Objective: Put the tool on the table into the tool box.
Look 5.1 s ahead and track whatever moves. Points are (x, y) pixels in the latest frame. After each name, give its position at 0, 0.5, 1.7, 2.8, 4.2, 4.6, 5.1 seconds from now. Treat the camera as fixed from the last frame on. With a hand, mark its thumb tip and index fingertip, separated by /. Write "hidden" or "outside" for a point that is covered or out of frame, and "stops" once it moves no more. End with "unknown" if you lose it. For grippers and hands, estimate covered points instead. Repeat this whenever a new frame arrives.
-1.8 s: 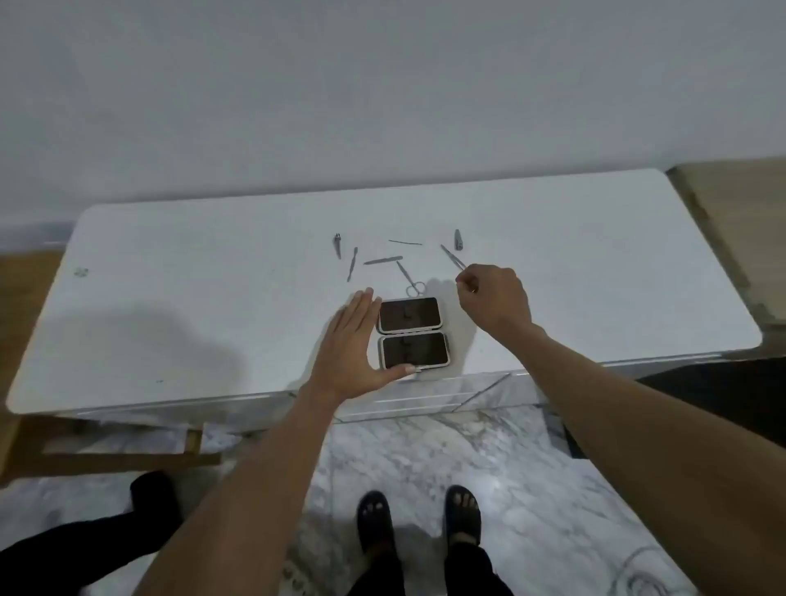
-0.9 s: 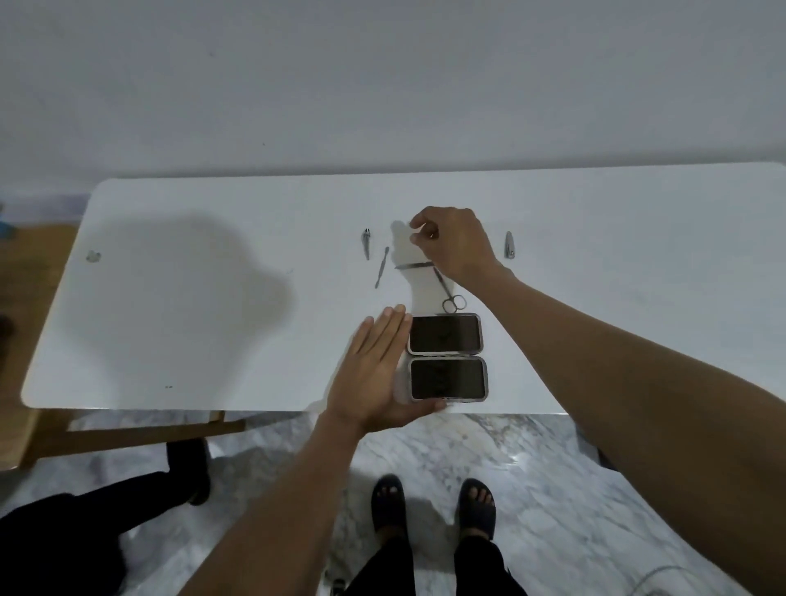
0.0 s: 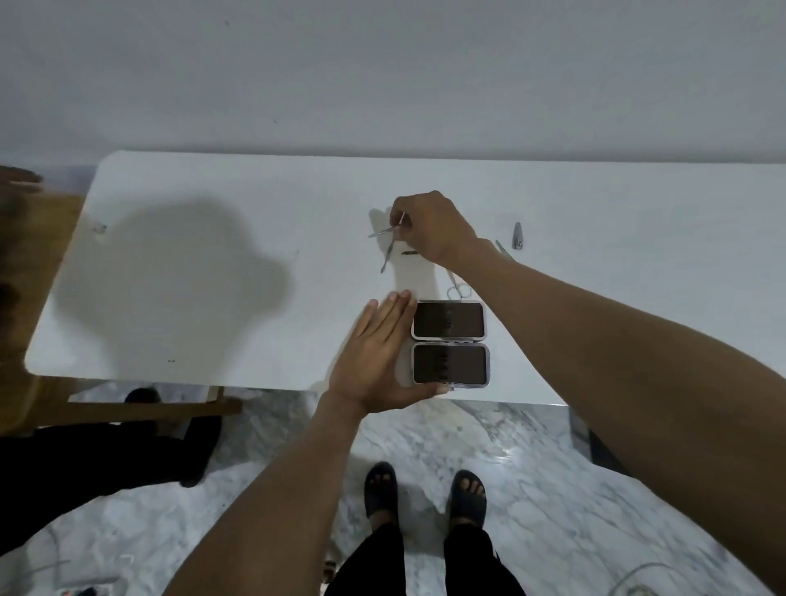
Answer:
slanted nail clipper: (397, 227) (445, 303) (439, 372) stops
small scissors: (457, 288) (457, 288) (457, 288) (446, 279) (475, 371) (450, 366) (443, 366)
right hand: (401, 235)/(397, 230) (450, 313)/(444, 301) (458, 380)/(451, 373) (461, 292)/(464, 292) (506, 361)/(513, 368) (477, 359)/(483, 364) (467, 361)/(469, 363)

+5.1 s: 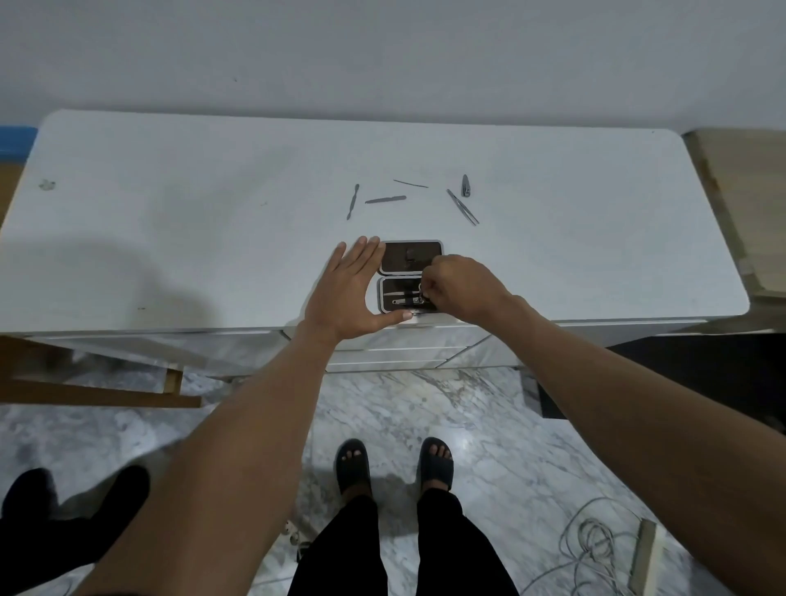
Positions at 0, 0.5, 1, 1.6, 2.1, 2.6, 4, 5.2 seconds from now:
straight nail clipper: (465, 186) (465, 186) (465, 186) (462, 182) (450, 202) (432, 275) (410, 282) (409, 281)
right hand: (430, 285)/(432, 290) (435, 290)/(431, 286) (476, 193)/(475, 193) (464, 187)/(469, 194) (462, 209)/(458, 202) (440, 278)/(436, 271) (425, 283)/(419, 278) (421, 261)/(423, 256)

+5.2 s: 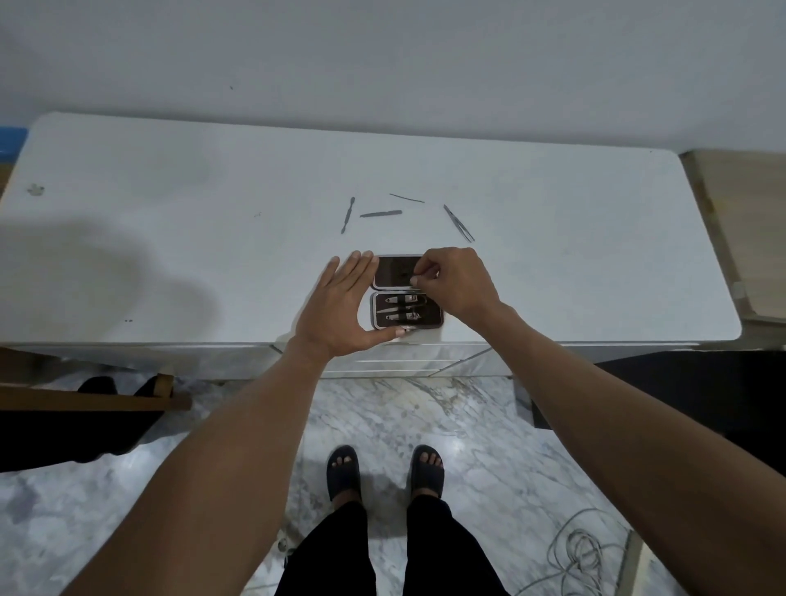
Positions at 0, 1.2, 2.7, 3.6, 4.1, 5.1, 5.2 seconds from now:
flat metal nail file: (382, 214) (379, 217) (421, 280) (408, 278) stops
right hand: (415, 280)/(417, 275) (401, 212)/(396, 215) (438, 282)/(432, 278) (426, 274)/(418, 272) (419, 272)/(412, 267) (464, 234)/(463, 232) (464, 238)/(462, 235)

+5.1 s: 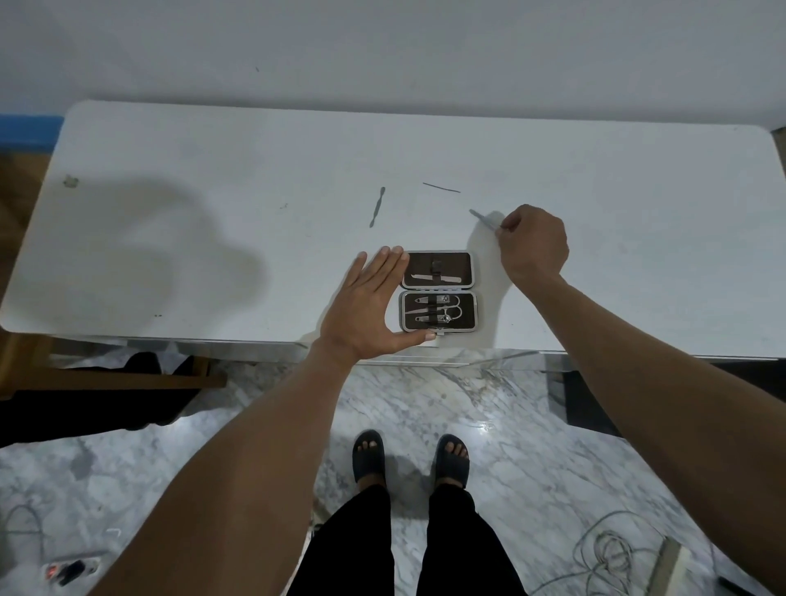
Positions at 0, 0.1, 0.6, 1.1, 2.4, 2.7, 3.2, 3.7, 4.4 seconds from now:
metal tweezers: (486, 221) (485, 227) (460, 266) (462, 272) (440, 269) stops
thin metal ear pick: (442, 188) (442, 188) (442, 188) (442, 188) (442, 188) (442, 188) (441, 188) (447, 196) (460, 266)
right hand: (505, 228)/(503, 226) (504, 234)/(502, 230) (476, 265)/(475, 262) (483, 271)/(478, 267) (449, 245)/(451, 242) (459, 201)/(460, 196) (465, 188)/(457, 189) (479, 205)/(469, 205) (494, 261)/(486, 264)

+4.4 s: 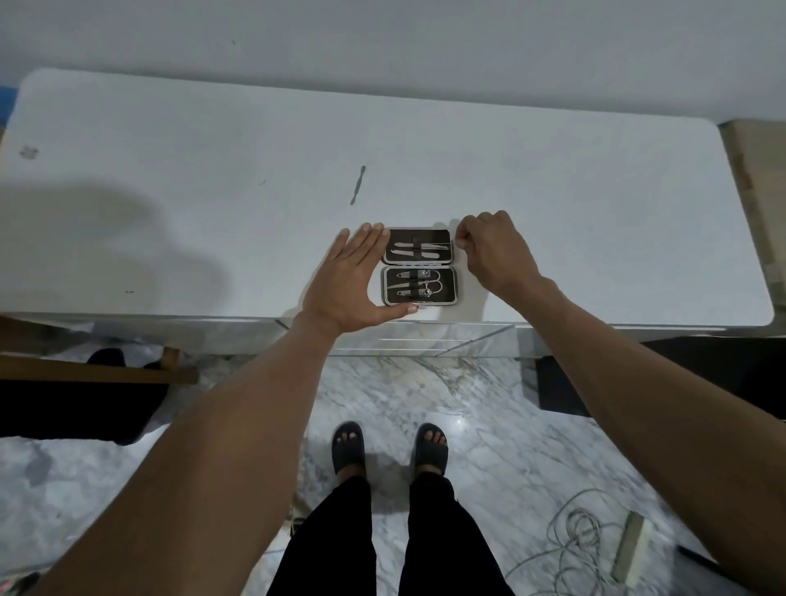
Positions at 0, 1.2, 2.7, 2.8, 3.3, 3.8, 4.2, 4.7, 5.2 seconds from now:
thin metal ear pick: (440, 242) (421, 240) (421, 238) (421, 238) hidden hidden hidden hidden hidden
double-ended cuticle pusher: (357, 184) (357, 184) (353, 180) (353, 181) (388, 191) (446, 230) (439, 231) (418, 236) (416, 236)
right hand: (473, 237)/(465, 240) (443, 235)/(437, 237) (374, 168)/(370, 172) (380, 168)/(373, 174) (410, 186)/(403, 187) (471, 219)/(463, 218) (467, 224)/(456, 225) (440, 237)/(435, 236) (437, 226)/(431, 223)

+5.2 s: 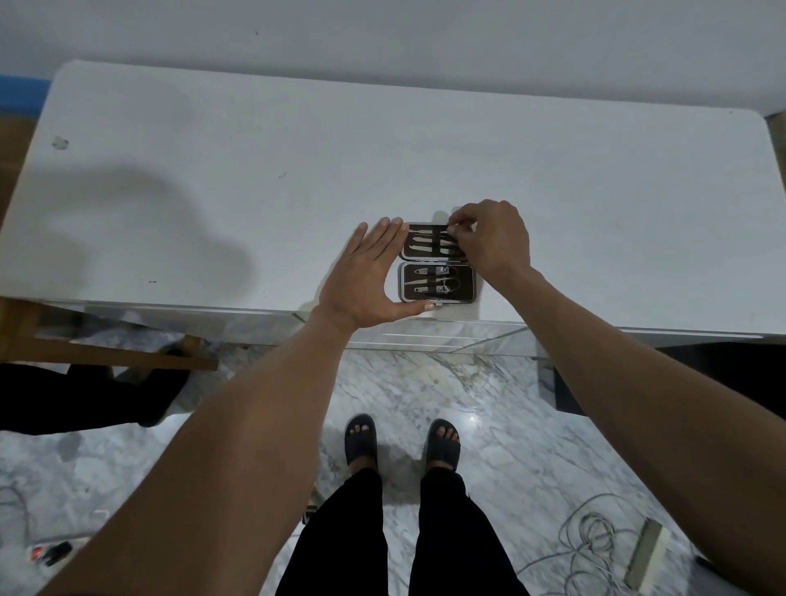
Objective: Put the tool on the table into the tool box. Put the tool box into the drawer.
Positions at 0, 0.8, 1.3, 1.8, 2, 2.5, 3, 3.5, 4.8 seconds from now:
checkered manicure case: (437, 262) (441, 245) (443, 256) stops
double-ended cuticle pusher: (435, 232) (440, 212) hidden hidden hidden hidden hidden hidden hidden
white drawer: (415, 329) (415, 329) (415, 329) (415, 329) (415, 329) (415, 329) (415, 329) (412, 331) (414, 416)
left hand: (431, 299)/(398, 223) (423, 281)/(398, 224) (414, 270)/(402, 230) (413, 268)/(407, 226) (409, 264)/(408, 231) (407, 274)/(397, 240) (388, 381)/(372, 345) (385, 359)/(358, 316) (383, 490)/(352, 430)
right hand: (457, 222)/(451, 219) (483, 211)/(477, 207) (477, 250)/(483, 246) (455, 270)/(460, 242) (456, 271)/(459, 246) (455, 279)/(467, 244) (471, 366)/(479, 332) (463, 369)/(488, 322) (474, 492)/(493, 444)

